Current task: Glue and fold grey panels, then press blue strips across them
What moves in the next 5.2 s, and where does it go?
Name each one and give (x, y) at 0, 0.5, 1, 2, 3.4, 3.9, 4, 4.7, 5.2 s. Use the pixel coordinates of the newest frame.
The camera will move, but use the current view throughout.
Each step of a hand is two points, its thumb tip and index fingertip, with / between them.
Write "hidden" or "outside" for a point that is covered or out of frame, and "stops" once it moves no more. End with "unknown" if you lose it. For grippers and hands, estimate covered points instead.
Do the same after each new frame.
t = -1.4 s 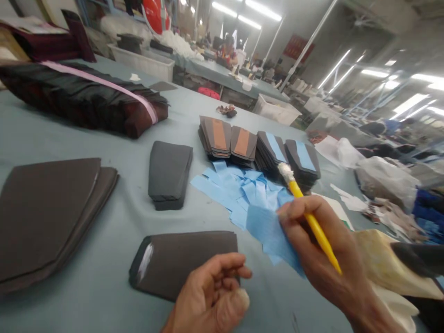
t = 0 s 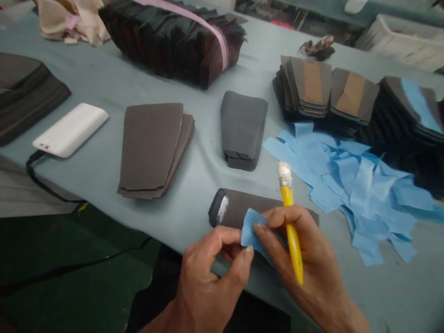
yellow-handled glue brush: (291, 223) (267, 209) (260, 203) (257, 201) (257, 194) (257, 194) (257, 194) (254, 192) (254, 192)
light blue fabric strip: (262, 237) (242, 225) (240, 220) (239, 215) (232, 209) (231, 209) (231, 209) (229, 208) (228, 207)
left hand: (242, 244)/(247, 248) (204, 230)/(209, 226) (202, 226)/(207, 219) (209, 229)/(223, 218) (216, 228)/(223, 216) stops
right hand: (258, 225)/(270, 231) (241, 216)/(250, 217) (239, 212)/(246, 211) (237, 210)/(242, 209) (238, 202)/(242, 204) (238, 201)/(242, 203) (238, 201)/(242, 203) (237, 202)/(239, 205) (238, 203)/(238, 203)

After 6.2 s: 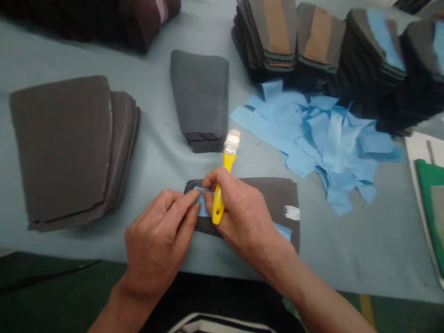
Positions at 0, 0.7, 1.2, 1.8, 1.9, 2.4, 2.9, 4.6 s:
yellow-handled glue brush: (225, 177) (318, 187) (323, 191) (329, 193) (335, 196) (264, 170) (322, 177) (316, 209)
light blue fabric strip: (205, 203) (257, 203) (260, 203) (258, 204) (259, 204) (241, 204) (246, 205) (259, 220)
right hand: (208, 194)/(202, 188) (291, 196)/(294, 193) (295, 197)/(302, 196) (296, 200)/(305, 201) (302, 201)/(310, 203) (249, 180)/(244, 184) (301, 187)/(299, 185) (288, 216)/(285, 213)

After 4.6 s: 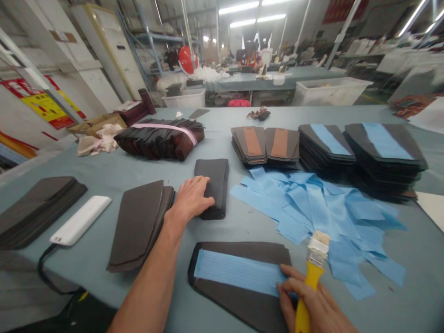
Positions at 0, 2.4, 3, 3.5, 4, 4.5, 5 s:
yellow-handled glue brush: (312, 282) (317, 294) (340, 253) (342, 243) (340, 301) (338, 320) (363, 324)
dark grey panel with red-brown leather face: (212, 183) (249, 276) (256, 253) (265, 237) (251, 268) (248, 280) (245, 280)
right hand: (284, 288)/(283, 285) (282, 275)/(301, 288) (299, 249)/(319, 247) (302, 246)/(320, 242) (304, 298)/(312, 303) (309, 321)/(309, 329) (323, 320)/(331, 323)

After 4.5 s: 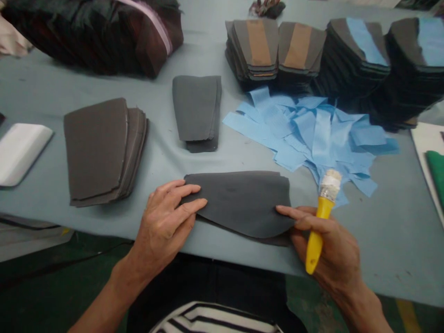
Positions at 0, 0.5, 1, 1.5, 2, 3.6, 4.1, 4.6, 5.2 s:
yellow-handled glue brush: (321, 221) (343, 221) (316, 221) (309, 219) (307, 219) hidden hidden (319, 229) (313, 230)
dark grey panel with red-brown leather face: (239, 203) (238, 202) (244, 201) (242, 200) (246, 199) (218, 201) (213, 199) (223, 203) (227, 203)
left hand: (189, 209)/(206, 203) (207, 226)/(211, 186) (221, 229)/(233, 173) (220, 221)/(232, 173) (219, 220)/(234, 173) (264, 186)/(266, 172) (261, 191)/(260, 173) (210, 227)/(223, 175) (193, 214)/(218, 175)
right hand: (291, 225)/(292, 230) (304, 223)/(313, 224) (274, 245)/(293, 223) (277, 239)/(287, 222) (280, 237)/(285, 219) unknown

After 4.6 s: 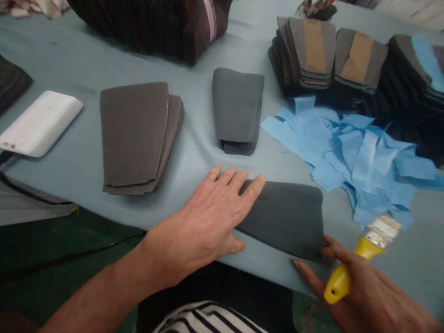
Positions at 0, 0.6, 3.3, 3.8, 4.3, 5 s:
yellow-handled glue brush: (362, 257) (362, 259) hidden (180, 124) (174, 125) (173, 136)
dark grey panel with red-brown leather face: (272, 216) (275, 215) (237, 206) stops
stack of brown-grey panels: (139, 136) (139, 136) (139, 136) (145, 154) (150, 152) (148, 150)
left hand: (238, 233)/(262, 181) (223, 217)/(258, 181) (110, 175)/(115, 151) (104, 121)/(102, 117) (112, 120)/(113, 113) (88, 110)/(109, 105)

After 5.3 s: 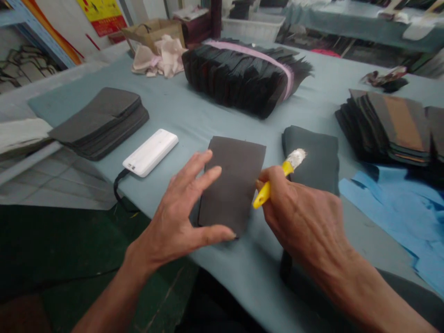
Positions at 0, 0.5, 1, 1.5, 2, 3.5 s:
yellow-handled glue brush: (279, 179) (271, 123) (253, 132) (261, 124) (347, 222) (334, 193)
left hand: (237, 233)/(225, 169) (221, 243)/(223, 194) (223, 243)/(222, 175) (223, 249)/(224, 168) (234, 194)/(247, 184) (234, 196)/(246, 186)
right hand: (272, 190)/(266, 184) (251, 141)/(252, 131) (239, 146)/(242, 138) (247, 136)/(249, 129) (351, 195)/(322, 220) (310, 167)/(302, 198)

